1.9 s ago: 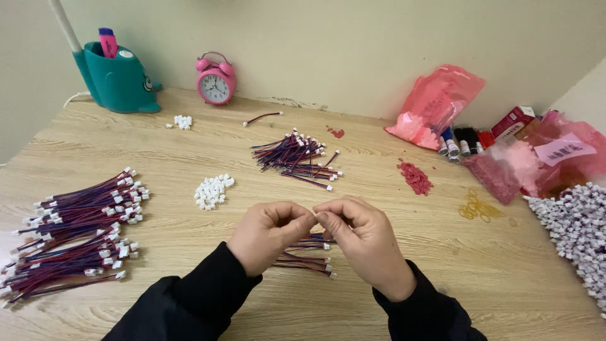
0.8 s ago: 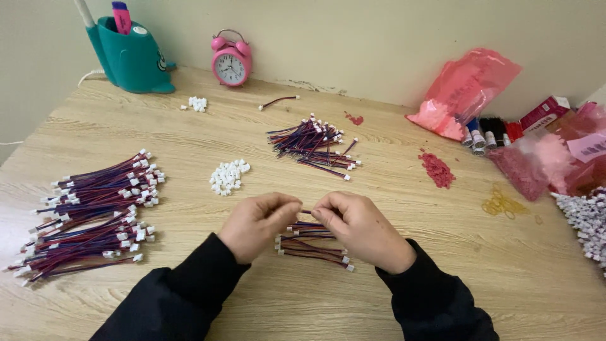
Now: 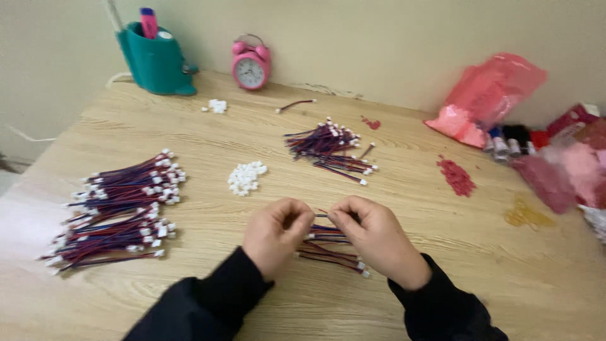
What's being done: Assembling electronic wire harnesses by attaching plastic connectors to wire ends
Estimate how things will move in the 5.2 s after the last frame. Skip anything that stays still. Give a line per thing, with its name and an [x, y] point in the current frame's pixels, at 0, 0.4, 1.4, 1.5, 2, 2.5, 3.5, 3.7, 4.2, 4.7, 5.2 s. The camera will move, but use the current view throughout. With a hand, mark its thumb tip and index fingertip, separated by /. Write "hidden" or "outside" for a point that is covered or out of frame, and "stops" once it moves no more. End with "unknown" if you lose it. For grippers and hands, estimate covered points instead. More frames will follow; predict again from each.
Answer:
small white plastic connector: hidden hidden hidden hidden [308, 213] [312, 208] [314, 216] [314, 217] [313, 217] [313, 224] [317, 221]
left hand: [310, 215]/[312, 218] [311, 222]/[308, 228] [261, 192]/[261, 182] [266, 196]/[267, 188] [308, 206]/[300, 206] [306, 207]/[311, 200] [310, 217]/[315, 210] [310, 218]/[314, 210] [308, 217]/[313, 211] stops
right hand: [333, 213]/[328, 216] [321, 225]/[323, 232] [320, 222]/[322, 229] [321, 221]/[322, 229] [326, 216]/[330, 225] [331, 218]/[332, 222] [329, 217]/[333, 223] [329, 218]/[334, 223] [329, 216]/[335, 223] [329, 220]/[337, 228] [328, 223]/[329, 227]

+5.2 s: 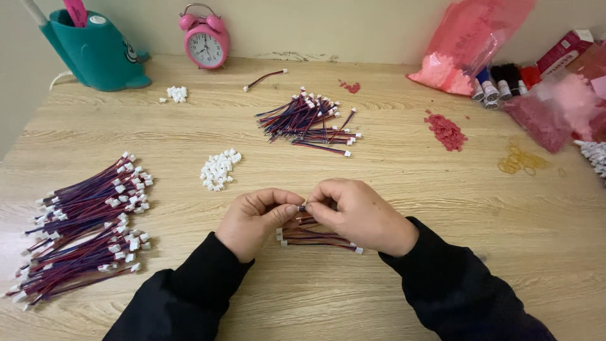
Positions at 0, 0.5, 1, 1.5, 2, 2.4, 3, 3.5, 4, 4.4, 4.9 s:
red and blue wire lead with white plug: [306, 207] [301, 202] [295, 201] [300, 204] [300, 204] [298, 204] [296, 204] [327, 205] [318, 209] stops
red and blue wire lead with white plug: [347, 118] [347, 118] [347, 118] [347, 118] [347, 118] [347, 118] [347, 118] [347, 118] [346, 123] [347, 115] [319, 183]
small white plastic connector: [302, 206] [298, 201] [286, 197] [291, 203] [290, 203] [290, 203] [291, 202] [296, 207] stops
left hand: [295, 207]/[298, 200] [293, 202]/[296, 195] [282, 196]/[288, 191] [287, 201]/[293, 197] [285, 202]/[292, 198] [284, 201]/[291, 198] [289, 202]/[294, 198] [293, 207]/[296, 204] [291, 205]/[292, 203] [278, 191]/[280, 178] [302, 190]/[302, 186]
right hand: [310, 208]/[313, 212] [302, 204]/[304, 210] [292, 210]/[288, 211] [304, 202]/[306, 205] [306, 201]/[310, 205] [305, 198]/[310, 205] [300, 201]/[305, 208] [346, 138]/[343, 136] [347, 121]/[344, 117] [362, 123]/[356, 121] [343, 179]/[336, 148]

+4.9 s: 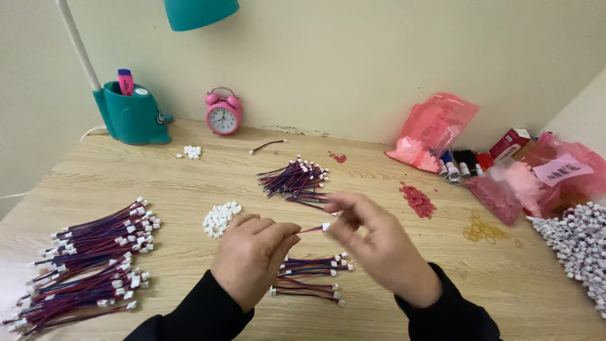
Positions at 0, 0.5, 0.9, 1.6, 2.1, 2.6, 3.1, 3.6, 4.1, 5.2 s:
red and blue wire lead with white plug: [312, 229] [323, 241] [322, 251] [310, 246] [292, 252] [291, 252] [288, 260] [291, 249] [293, 247] [292, 257]
left hand: [298, 234]/[297, 231] [307, 242]/[305, 239] [321, 256]/[320, 249] [280, 249]/[281, 258] [287, 254]/[287, 245] [286, 251]/[286, 256] [287, 256]/[287, 261] [228, 221]/[227, 215] [233, 223]/[230, 226] [284, 265]/[289, 251]
right hand: [330, 227]/[326, 203] [335, 251]/[326, 228] [327, 247]/[318, 243] [345, 239]/[345, 228] [300, 251]/[304, 259] [300, 251]/[305, 261] [302, 260]/[296, 259] [298, 252]/[300, 259] [299, 252]/[300, 258] [298, 260]/[300, 270]

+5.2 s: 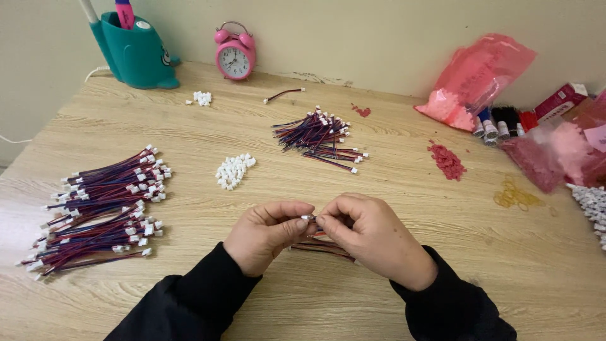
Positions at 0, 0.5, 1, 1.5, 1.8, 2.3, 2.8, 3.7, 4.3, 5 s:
left hand: [303, 224]/[308, 210] [303, 222]/[308, 207] [302, 223]/[307, 208] [306, 225]/[311, 211] [306, 223]/[312, 211] [306, 221]/[309, 212] [306, 218]/[309, 211] [303, 214]/[306, 216] [278, 195]/[278, 200] [292, 207]/[295, 211]
right hand: [319, 221]/[321, 230] [320, 222]/[325, 227] [320, 221]/[325, 228] [320, 222]/[326, 226] [319, 220]/[322, 227] [319, 228]/[321, 233] [315, 228]/[318, 232] [314, 222]/[317, 225] [310, 216]/[318, 223] [309, 221]/[310, 222]

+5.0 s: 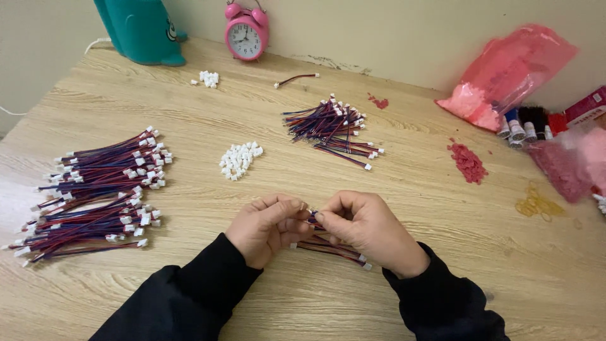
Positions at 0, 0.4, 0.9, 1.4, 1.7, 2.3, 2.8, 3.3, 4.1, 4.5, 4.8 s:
left hand: [300, 204]/[303, 208] [300, 204]/[308, 209] [301, 205]/[310, 212] [300, 206]/[307, 211] [303, 207]/[307, 213] [305, 213]/[305, 220] [305, 211]/[306, 217] [307, 208]/[309, 214] [301, 206]/[303, 214] stops

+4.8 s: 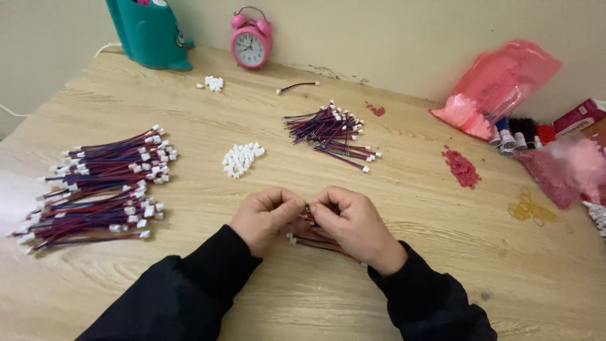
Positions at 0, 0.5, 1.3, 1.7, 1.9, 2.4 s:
red and blue wire lead with white plug: [308, 210] [304, 195] [301, 192] stops
small white plastic connector: [306, 206] [295, 193] [298, 188] stops
left hand: [303, 200]/[303, 207] [293, 188]/[293, 192] [295, 186]/[297, 191] [300, 187]/[300, 194] [297, 185]/[299, 191] [294, 186]/[291, 195]
right hand: [312, 206]/[310, 210] [310, 201]/[309, 204] [304, 194]/[301, 196] [308, 195]/[304, 198] [305, 195]/[302, 198] [307, 188]/[305, 191]

